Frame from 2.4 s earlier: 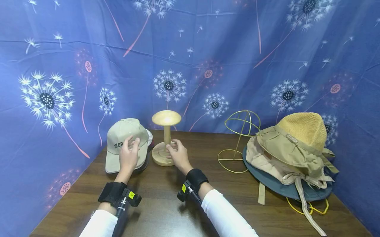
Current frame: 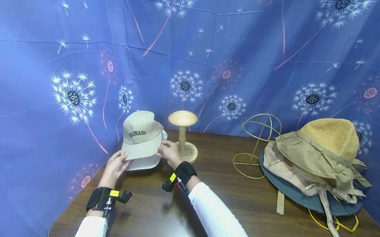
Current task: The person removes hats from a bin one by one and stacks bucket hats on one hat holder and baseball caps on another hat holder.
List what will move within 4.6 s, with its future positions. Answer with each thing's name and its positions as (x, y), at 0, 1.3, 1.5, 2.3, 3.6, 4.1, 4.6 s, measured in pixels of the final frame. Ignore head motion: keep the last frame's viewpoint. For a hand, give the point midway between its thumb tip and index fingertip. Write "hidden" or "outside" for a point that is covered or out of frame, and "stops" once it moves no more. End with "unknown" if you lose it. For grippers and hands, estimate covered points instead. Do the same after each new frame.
beige Colorado baseball cap: (142, 134) (150, 109) (159, 105) (203, 100) (262, 109) (264, 115) (262, 124)
left hand: (127, 151) (134, 128) (144, 124) (187, 120) (243, 125) (246, 130) (246, 139)
right hand: (161, 147) (176, 124) (186, 121) (232, 119) (294, 131) (295, 136) (295, 145)

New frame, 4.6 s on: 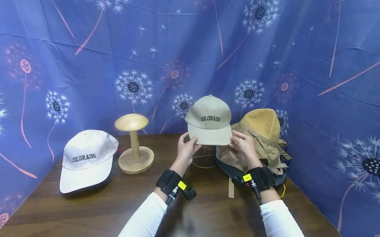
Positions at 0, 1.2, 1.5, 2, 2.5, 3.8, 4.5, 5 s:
beige Colorado baseball cap: (209, 119) (208, 130) (208, 131) (209, 132) (209, 132) (214, 133) stops
left hand: (196, 135) (194, 147) (195, 146) (193, 149) (192, 151) (237, 147) (245, 145) (247, 147)
right hand: (237, 135) (231, 147) (231, 146) (232, 146) (233, 148) (266, 137) (293, 153) (289, 159)

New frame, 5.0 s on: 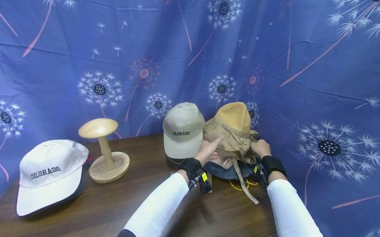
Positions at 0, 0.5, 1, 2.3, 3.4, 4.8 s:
straw bucket hat with khaki brim: (230, 128) (230, 128) (231, 127) (239, 115) (232, 106) (171, 102)
left hand: (222, 140) (222, 140) (222, 140) (224, 127) (205, 116) (132, 118)
right hand: (260, 148) (259, 143) (256, 144) (269, 133) (270, 123) (219, 110)

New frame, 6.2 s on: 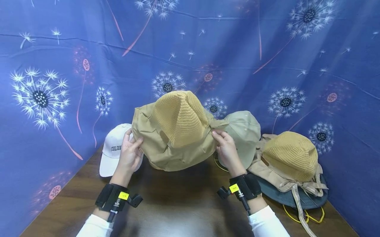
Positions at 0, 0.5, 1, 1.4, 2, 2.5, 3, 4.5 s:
straw bucket hat with khaki brim: (177, 130) (174, 109) (168, 112) (166, 122) (164, 132) (166, 136) (165, 137) (163, 138)
left hand: (141, 131) (136, 110) (133, 113) (133, 125) (131, 136) (137, 145) (133, 144) (131, 154)
right hand: (216, 132) (214, 114) (201, 115) (197, 125) (195, 137) (196, 140) (195, 142) (201, 146)

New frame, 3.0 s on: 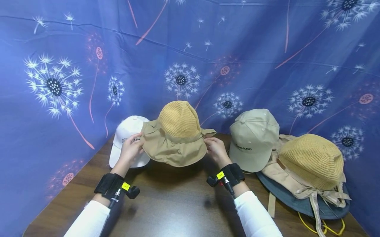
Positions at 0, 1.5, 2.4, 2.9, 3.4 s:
white Colorado baseball cap: (128, 138) (128, 141) (120, 140) stops
left hand: (144, 137) (142, 148) (128, 147) (128, 128) (210, 141)
right hand: (208, 140) (213, 144) (214, 145) (220, 141) (241, 138)

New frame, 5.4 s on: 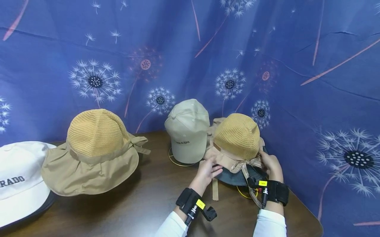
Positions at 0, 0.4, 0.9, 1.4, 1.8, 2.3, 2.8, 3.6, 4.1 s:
straw bucket hat with pale beige brim and ribbon: hidden (236, 140) (239, 139) (245, 137) (245, 138) (252, 131) (261, 127) (268, 116) (260, 99)

